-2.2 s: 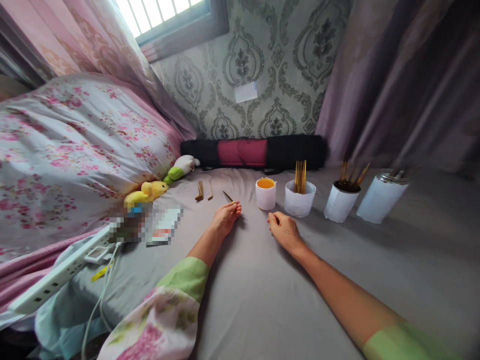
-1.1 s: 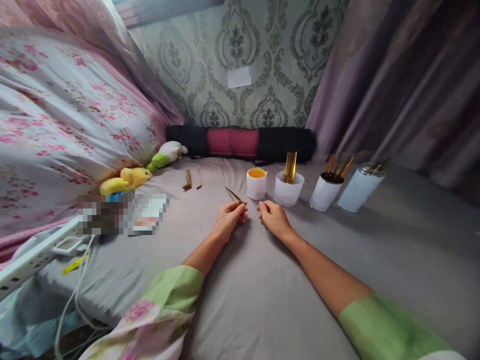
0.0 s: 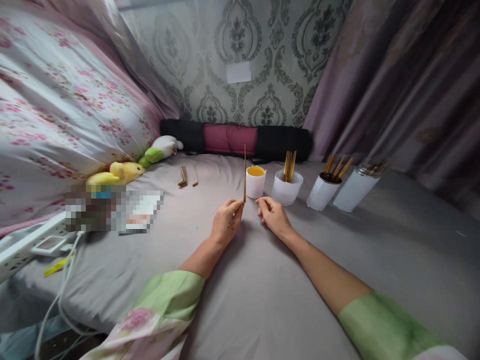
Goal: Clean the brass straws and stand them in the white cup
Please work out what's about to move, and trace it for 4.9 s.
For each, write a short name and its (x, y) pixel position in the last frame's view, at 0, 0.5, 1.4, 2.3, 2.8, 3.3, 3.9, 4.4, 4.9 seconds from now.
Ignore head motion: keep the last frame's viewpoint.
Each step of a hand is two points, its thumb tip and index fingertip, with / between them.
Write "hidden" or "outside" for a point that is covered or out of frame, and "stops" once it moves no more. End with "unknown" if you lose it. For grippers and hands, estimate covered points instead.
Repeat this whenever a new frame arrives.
thin brass-coloured brush: (245, 178) (261, 180) (268, 192) stops
left hand: (244, 207)/(250, 202) (244, 209)/(250, 202) (245, 213)/(252, 207) (245, 213)/(249, 210) (246, 213)/(249, 212) (247, 213)/(252, 212) (251, 217)/(253, 211) stops

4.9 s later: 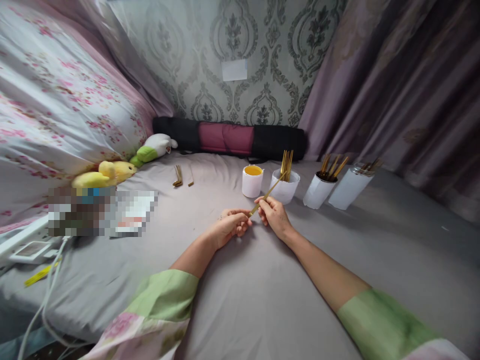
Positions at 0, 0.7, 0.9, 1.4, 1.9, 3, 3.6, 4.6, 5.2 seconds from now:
thin brass-coloured brush: (267, 194) (266, 196) (262, 199) (254, 200) (251, 201) (269, 204) (281, 197) (312, 154) (299, 164)
left hand: (250, 219)/(253, 213) (242, 216)/(246, 211) (239, 215)/(242, 210) (231, 212)/(235, 207) (228, 209)/(231, 206) (246, 220)/(247, 214) (249, 219)/(251, 217) (239, 211)/(242, 209) (238, 211)/(242, 209)
right hand: (260, 201)/(256, 202) (263, 198)/(259, 200) (265, 196)/(261, 199) (273, 192)/(267, 196) (278, 191)/(272, 195) (300, 187)/(294, 193) (313, 172)/(308, 180) (331, 124)/(328, 134) (309, 138)/(303, 146)

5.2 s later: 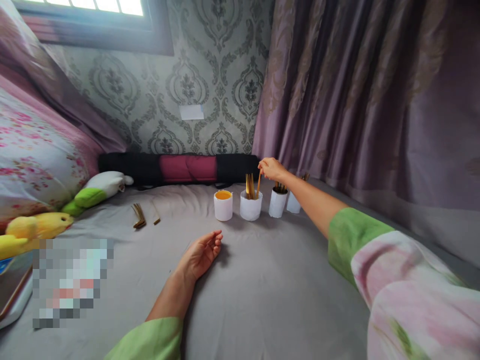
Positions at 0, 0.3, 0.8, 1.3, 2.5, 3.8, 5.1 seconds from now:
left hand: (216, 235)/(219, 232) (216, 235)/(220, 232) (216, 234)/(219, 232) (216, 234)/(219, 232) (217, 234)/(220, 231) (215, 233)/(218, 231) (208, 228)/(210, 226)
right hand: (261, 164)/(258, 169) (258, 168)/(255, 173) (255, 174)/(253, 179) (255, 174)/(254, 180) (253, 180)/(253, 186) (256, 171)/(253, 178) (229, 221)/(226, 228)

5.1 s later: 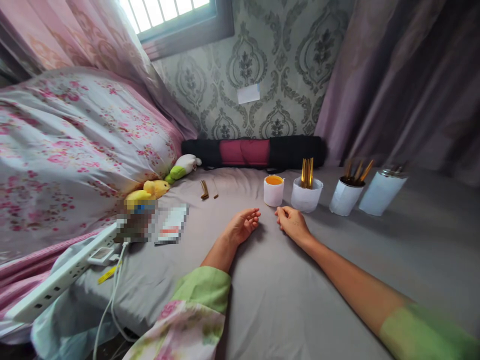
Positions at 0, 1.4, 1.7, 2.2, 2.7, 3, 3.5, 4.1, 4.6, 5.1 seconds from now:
thin brass-coloured brush: (216, 189) (216, 189) (216, 189) (218, 185) (219, 185) (219, 184) (219, 185) (223, 187) (228, 189) (233, 191)
left hand: (256, 211)/(258, 210) (219, 196)/(219, 196) (218, 196)/(218, 196) (218, 197)/(220, 196) (218, 196)/(220, 195) (218, 196)/(220, 195) (218, 196)/(220, 194) (225, 193)/(225, 193) (232, 197)/(230, 194) (240, 202)/(240, 198)

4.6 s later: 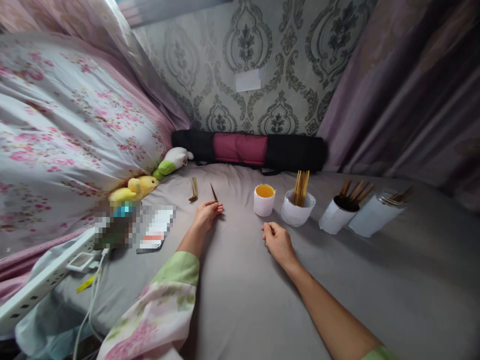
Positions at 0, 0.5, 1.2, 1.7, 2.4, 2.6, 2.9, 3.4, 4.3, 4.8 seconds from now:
thin brass-coloured brush: (215, 197) (219, 202) (227, 209) (236, 216) (238, 210) (241, 205) (253, 204) (262, 212) (272, 217) (272, 220)
left hand: (219, 205)/(217, 201) (227, 213)/(227, 209) (238, 218)/(238, 217) (250, 228)/(251, 225) (252, 233)/(255, 230) (252, 235)/(256, 230) (249, 237)/(256, 230) (247, 239)/(253, 229) (248, 241)/(254, 232) (248, 241)/(254, 235)

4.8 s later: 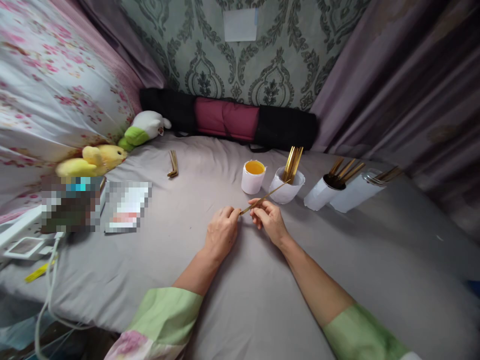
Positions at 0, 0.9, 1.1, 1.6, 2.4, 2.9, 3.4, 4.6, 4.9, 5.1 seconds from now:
thin brass-coloured brush: (263, 198) (264, 198) (265, 198) (267, 198) (267, 197) (266, 198) (267, 202) (288, 198) (310, 184) (322, 174)
left hand: (237, 218)/(242, 213) (238, 217)/(244, 214) (238, 217)/(244, 214) (241, 212)/(245, 215) (248, 218)/(252, 219) (249, 219)/(250, 220) (249, 219)/(250, 220) (245, 218)/(248, 217) stops
right hand: (255, 209)/(250, 203) (254, 206)/(252, 204) (255, 205)/(253, 204) (257, 206)/(255, 205) (258, 207)/(255, 206) (261, 204)/(258, 205) (285, 187)/(279, 189) (326, 175)/(318, 181) (362, 157)/(351, 165) (378, 146)/(366, 155)

